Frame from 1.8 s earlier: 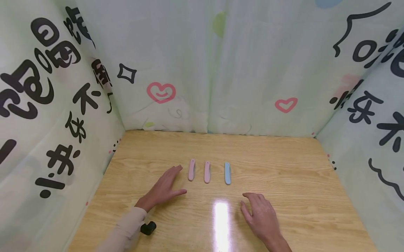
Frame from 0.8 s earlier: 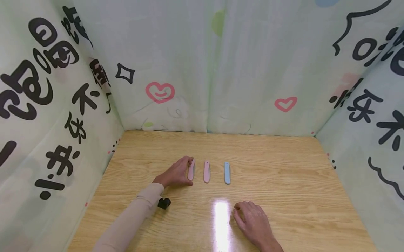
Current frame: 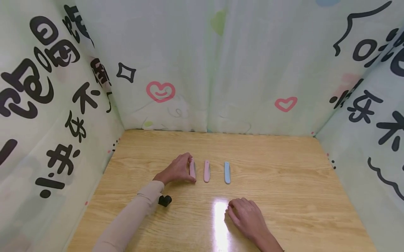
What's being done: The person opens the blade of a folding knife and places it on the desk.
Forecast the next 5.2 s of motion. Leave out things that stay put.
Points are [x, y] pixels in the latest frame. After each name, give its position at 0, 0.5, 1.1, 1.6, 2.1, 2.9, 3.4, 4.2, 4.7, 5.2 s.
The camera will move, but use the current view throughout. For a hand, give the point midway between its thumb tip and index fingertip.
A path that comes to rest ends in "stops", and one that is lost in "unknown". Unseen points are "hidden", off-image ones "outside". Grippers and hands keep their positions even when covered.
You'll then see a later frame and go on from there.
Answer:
pink folding knife: [193, 169] [200, 172] [207, 183] [208, 192] [208, 192] [208, 187] [207, 189] [205, 193] [205, 203] [202, 188]
left hand: [199, 171] [205, 173] [213, 185] [214, 187] [215, 186] [209, 179] [207, 184] [213, 188] [213, 198] [209, 186]
right hand: [233, 206] [226, 193] [218, 190] [217, 192] [219, 189] [234, 182] [236, 180] [234, 181] [232, 181] [234, 184]

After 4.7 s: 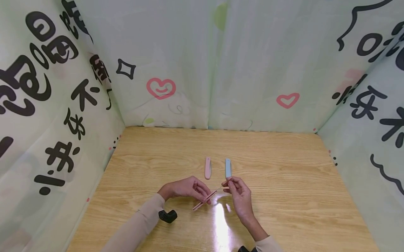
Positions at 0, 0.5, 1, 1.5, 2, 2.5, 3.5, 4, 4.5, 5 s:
pink folding knife: [205, 201] [203, 186] [196, 171] [194, 166] [194, 165] [193, 162] stops
pink folding knife: [208, 168] [208, 168] [208, 168] [208, 168] [208, 168] [208, 168] [208, 168] [207, 171] [210, 177] [214, 189]
left hand: [214, 196] [210, 184] [201, 169] [198, 167] [198, 166] [204, 158] [214, 167] [216, 169] [219, 176] [221, 188]
right hand: [232, 179] [234, 182] [230, 186] [226, 189] [225, 191] [225, 192] [222, 195] [224, 194] [224, 187] [223, 189]

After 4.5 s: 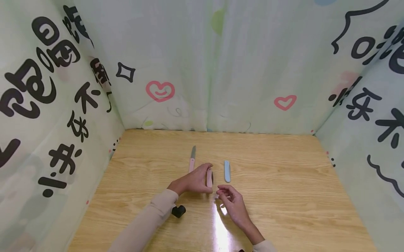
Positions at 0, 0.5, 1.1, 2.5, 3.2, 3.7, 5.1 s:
pink folding knife: [210, 178] [213, 189] [217, 191] [216, 197] [212, 188] [211, 183] [215, 195]
left hand: [218, 177] [220, 189] [223, 187] [221, 190] [222, 182] [220, 176] [227, 187]
right hand: [223, 188] [222, 189] [224, 189] [233, 186] [230, 186] [226, 186] [235, 181]

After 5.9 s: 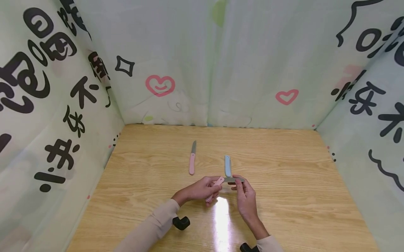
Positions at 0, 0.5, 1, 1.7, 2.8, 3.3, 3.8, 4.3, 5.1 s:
pink folding knife: [216, 188] [214, 193] [213, 199] [216, 194] [213, 167] [211, 165] stops
left hand: [228, 184] [227, 191] [226, 197] [221, 193] [219, 167] [217, 166] [214, 163] stops
right hand: [239, 177] [238, 179] [237, 182] [240, 178] [237, 185] stops

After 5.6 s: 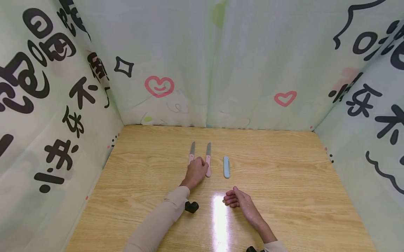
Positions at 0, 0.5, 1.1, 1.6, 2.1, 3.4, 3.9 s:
left hand: [211, 164] [214, 161] [227, 174] [229, 177] [228, 178] [228, 173] [229, 172]
right hand: [234, 189] [237, 188] [237, 181] [229, 166] [230, 165] [229, 167] [228, 170]

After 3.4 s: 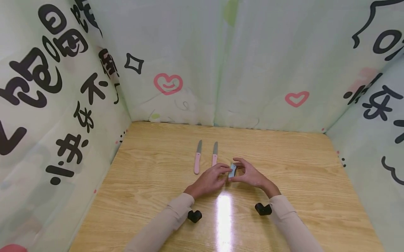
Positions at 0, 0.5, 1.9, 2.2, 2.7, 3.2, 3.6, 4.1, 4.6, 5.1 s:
blue folding knife: [232, 172] hidden [232, 177] [231, 178] [230, 178] [229, 178] [228, 177] [231, 180] [232, 183] [234, 186]
left hand: [235, 173] [236, 172] [236, 171] [235, 172] [234, 172] [232, 172] [232, 168] [234, 175] [231, 183] [231, 186]

